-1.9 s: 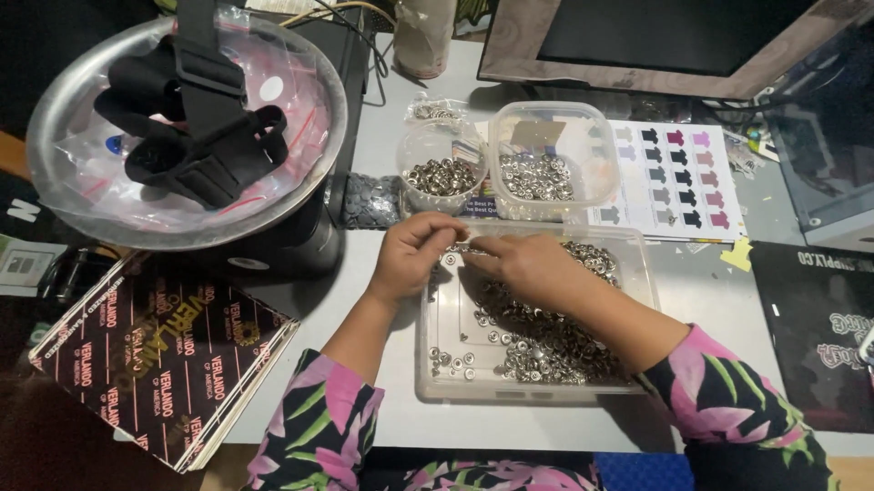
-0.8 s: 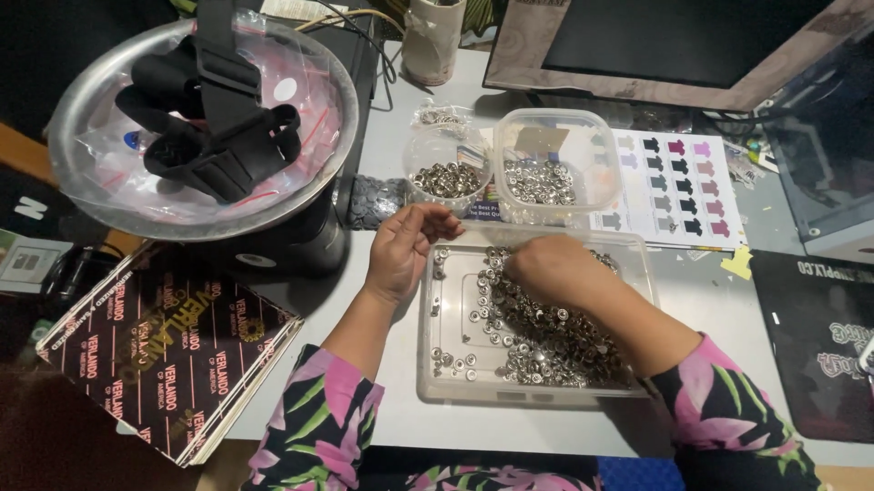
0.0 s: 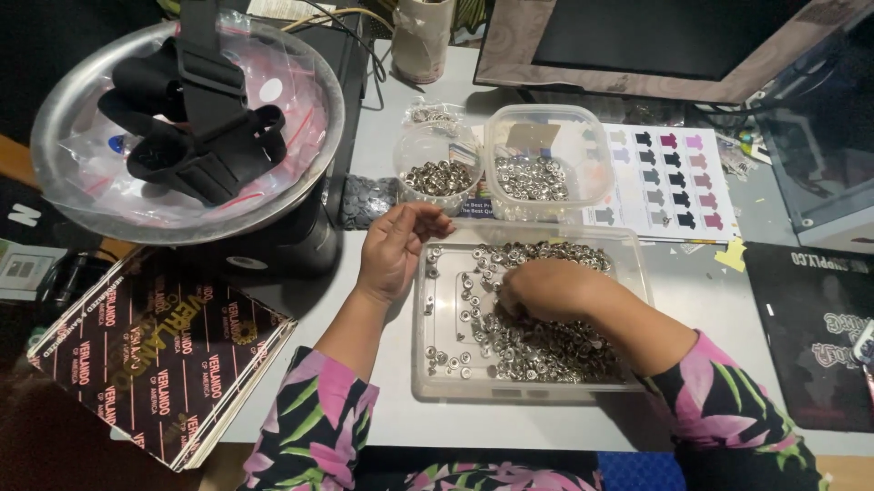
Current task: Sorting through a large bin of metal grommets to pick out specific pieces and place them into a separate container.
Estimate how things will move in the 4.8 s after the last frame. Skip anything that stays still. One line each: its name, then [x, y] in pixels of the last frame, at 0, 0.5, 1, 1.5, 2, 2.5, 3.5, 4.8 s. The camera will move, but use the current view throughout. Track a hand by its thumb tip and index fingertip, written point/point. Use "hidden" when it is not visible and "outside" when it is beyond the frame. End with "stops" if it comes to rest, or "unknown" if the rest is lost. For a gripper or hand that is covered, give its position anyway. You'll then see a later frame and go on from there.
left hand: [406, 206]/[437, 208] [409, 208]/[438, 209] [411, 209]/[438, 209] [413, 211]/[439, 211] [483, 263]/[483, 262] stops
right hand: [536, 304]/[516, 313] [559, 264]/[561, 270] [505, 349]/[472, 302] [451, 377]/[455, 369] [507, 272]/[502, 282] [513, 357]/[485, 339] [457, 371]/[444, 359] [527, 309]/[525, 313]

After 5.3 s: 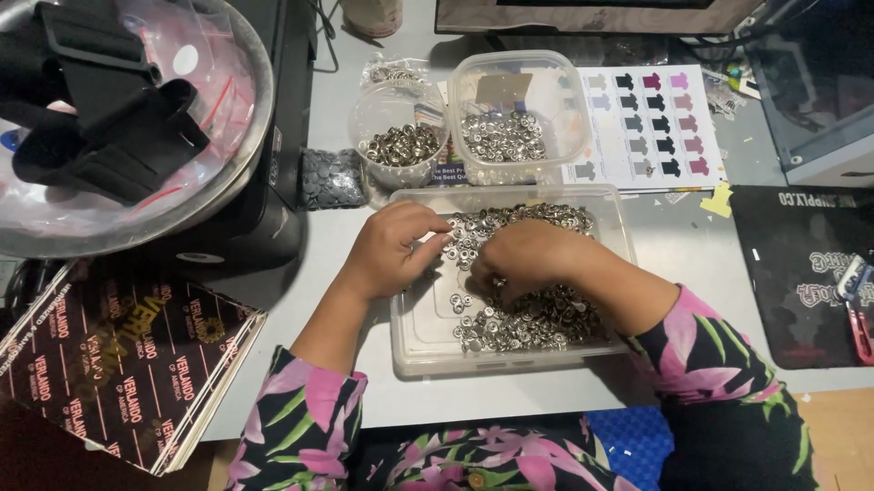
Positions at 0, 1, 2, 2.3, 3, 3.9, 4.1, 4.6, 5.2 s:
left hand: [449, 234]/[454, 230] [448, 233]/[453, 231] [446, 234]/[451, 232] [448, 233]/[451, 231] [448, 234]/[451, 231] [477, 248]/[486, 245] [502, 252]/[512, 249] [507, 241]/[514, 235] [509, 256]/[511, 252]
right hand: [503, 294]/[493, 298] [479, 278]/[479, 276] [496, 245]/[489, 249] [496, 238]/[476, 250] [458, 319]/[450, 324] [566, 251]/[555, 253] [564, 247]/[554, 247] [581, 246]/[563, 247] [566, 255]/[559, 250]

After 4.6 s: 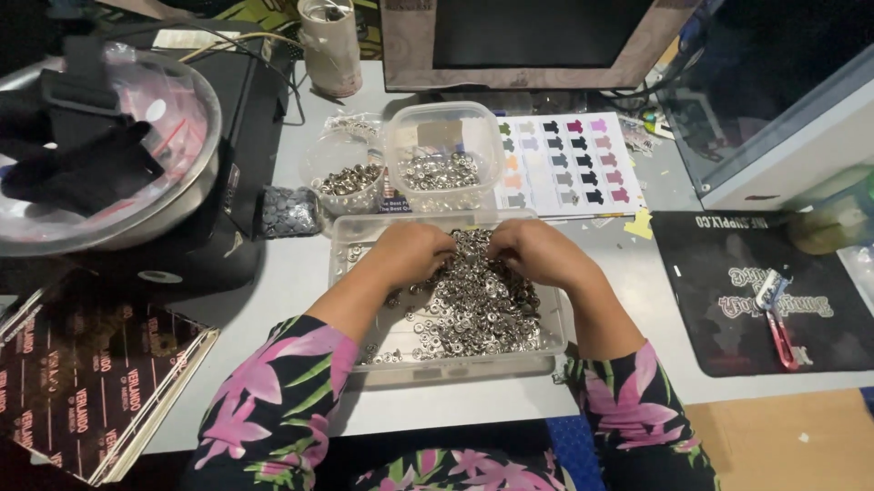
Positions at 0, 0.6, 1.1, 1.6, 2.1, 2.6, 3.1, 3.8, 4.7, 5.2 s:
left hand: [444, 257]/[452, 253] [449, 273]/[453, 270] [463, 306]/[472, 298] [458, 264]/[447, 268] [456, 258]/[448, 255] [449, 270]/[456, 268] [421, 255]/[426, 252] [439, 278]/[438, 276] [435, 259]/[444, 257] [436, 246]/[439, 251]
right hand: [507, 258]/[491, 260] [499, 269]/[493, 266] [500, 243]/[486, 236] [496, 242]/[486, 236] [496, 245]/[486, 242] [497, 268]/[471, 262] [490, 329]/[492, 328] [511, 253]/[502, 258] [497, 252]/[483, 248] [491, 306]/[480, 310]

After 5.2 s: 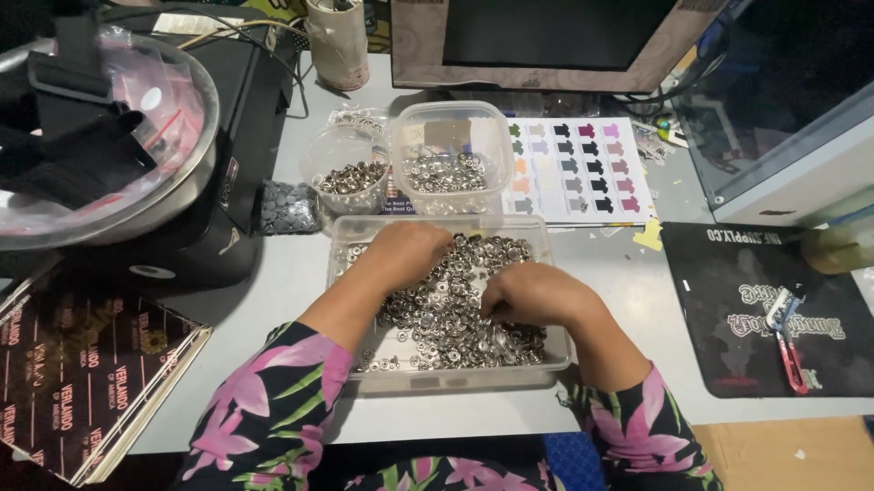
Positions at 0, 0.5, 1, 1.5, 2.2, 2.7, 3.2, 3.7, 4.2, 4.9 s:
left hand: [440, 252]/[443, 256] [444, 257]/[449, 257] [449, 254]/[451, 256] [428, 269]/[427, 269] [461, 270]/[479, 257] [444, 278]/[442, 273] [453, 264]/[454, 264] [472, 265]/[473, 268] [415, 266]/[416, 273] [477, 256]/[474, 255]
right hand: [495, 317]/[483, 321] [473, 325]/[479, 322] [496, 266]/[492, 266] [497, 293]/[486, 297] [524, 220]/[518, 215] stops

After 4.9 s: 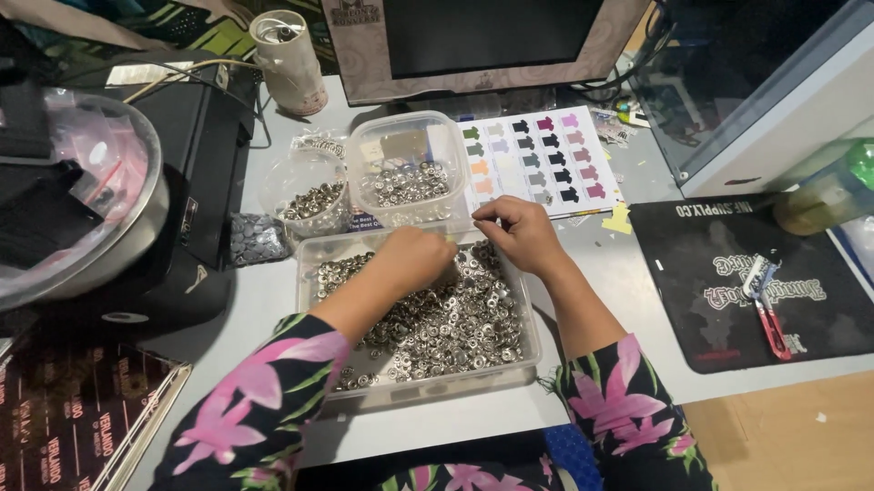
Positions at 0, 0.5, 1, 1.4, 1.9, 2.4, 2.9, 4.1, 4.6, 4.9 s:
small metal grommet: hidden hidden hidden hidden hidden hidden hidden [365, 274] [516, 246] [514, 250]
left hand: [446, 261]/[444, 260] [401, 271]/[398, 271] [399, 270]/[405, 264] [402, 268]/[410, 265] [397, 261]/[407, 256] [365, 273]/[372, 265] [370, 277]/[382, 264] [371, 283]/[371, 275] [363, 299]/[371, 293] [367, 319]/[380, 312]
right hand: [479, 222]/[472, 216] [479, 220]/[473, 215] [479, 221]/[473, 216] [474, 250]/[467, 257] [479, 255]/[471, 265] [479, 254]/[480, 264] [422, 259]/[416, 258] [376, 286]/[369, 283] [521, 241]/[513, 234] [523, 252]/[517, 249]

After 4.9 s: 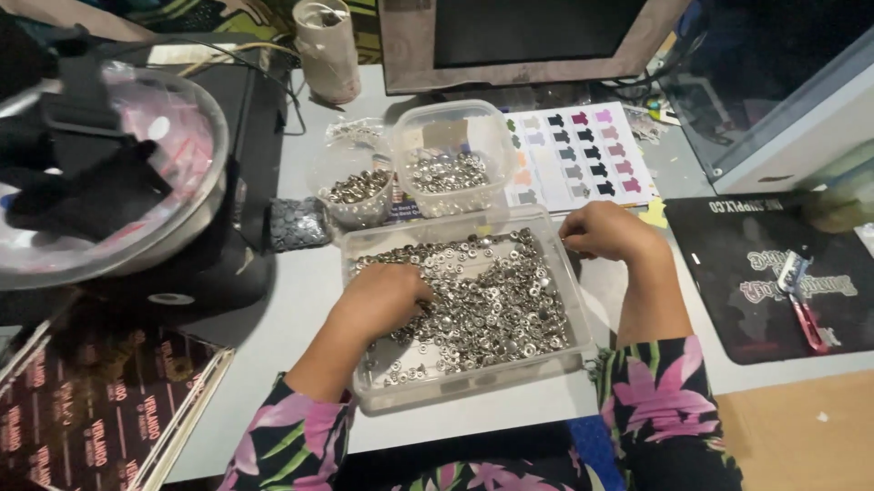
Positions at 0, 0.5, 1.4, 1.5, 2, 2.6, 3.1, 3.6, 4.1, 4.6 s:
small metal grommet: hidden hidden hidden hidden [531, 234] [576, 243] stops
left hand: [417, 310]/[429, 304] [421, 293]/[429, 289] [418, 286]/[433, 283] [425, 285]/[438, 277] [524, 240]/[531, 232] [498, 273]/[501, 270] [503, 284]/[505, 275] [514, 248]/[520, 240] [518, 251]/[521, 236] [514, 252]/[517, 243]
right hand: [571, 247]/[563, 244] [576, 239]/[567, 236] [590, 226]/[575, 218] [575, 216]/[562, 205] [531, 238]/[531, 228] [587, 240]/[580, 234] [581, 246]/[573, 238] [529, 246]/[520, 234] [518, 247]/[512, 228] [516, 247]/[507, 229]

